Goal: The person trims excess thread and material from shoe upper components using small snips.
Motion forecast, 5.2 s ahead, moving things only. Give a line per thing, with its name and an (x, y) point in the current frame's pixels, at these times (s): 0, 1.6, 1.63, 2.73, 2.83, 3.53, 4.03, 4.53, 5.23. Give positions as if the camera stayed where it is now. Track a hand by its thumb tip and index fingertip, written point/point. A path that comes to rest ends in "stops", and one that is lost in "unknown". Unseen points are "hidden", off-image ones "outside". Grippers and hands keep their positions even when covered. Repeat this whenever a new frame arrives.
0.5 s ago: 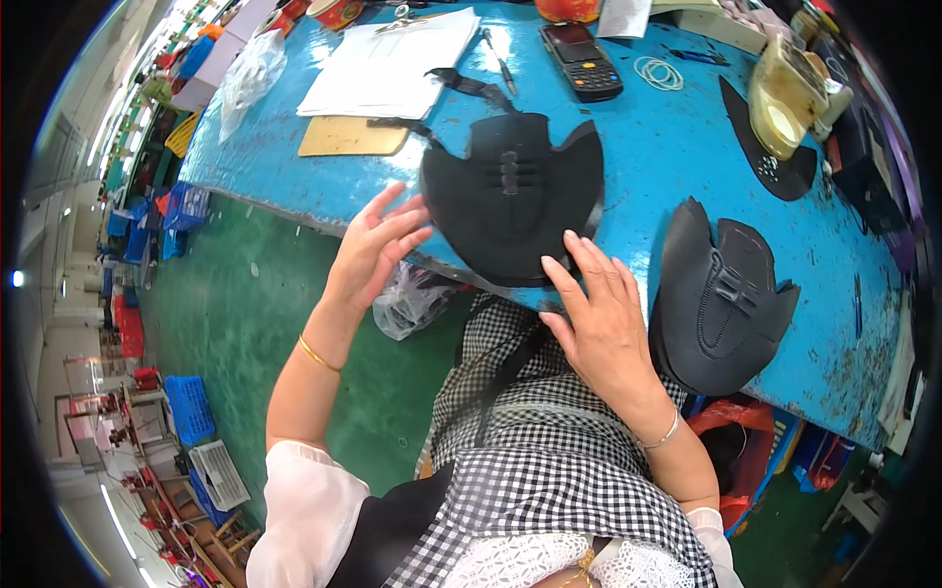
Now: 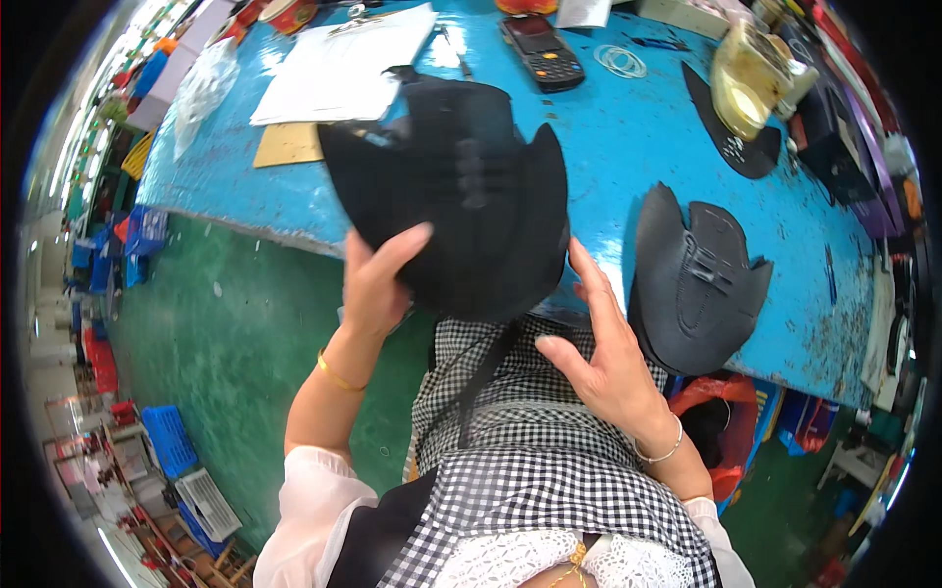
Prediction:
stack of black shoe uppers: (464, 206) (688, 285) (688, 285) (688, 285) (688, 285) (689, 271) (714, 309) (660, 410) (725, 451)
white rubber band: (620, 62) (635, 62) (636, 62) (824, 311) (811, 326) (746, 247) (776, 309) (759, 378) (767, 503)
left hand: (424, 234)/(420, 187) (609, 69)/(602, 59) (611, 68)/(603, 58) (719, 245)/(776, 257) (722, 272)/(779, 264) (719, 236)/(691, 191) (707, 329)/(737, 263) (652, 425)/(699, 397) (724, 467)/(761, 426)
right hand: (535, 341)/(575, 251) (672, 299)/(698, 237) (672, 299)/(699, 237) (735, 354)/(736, 350) (702, 377)/(706, 372) (696, 301)/(694, 287) (715, 370)/(709, 343) (736, 386)/(726, 371) (704, 465)/(718, 467)

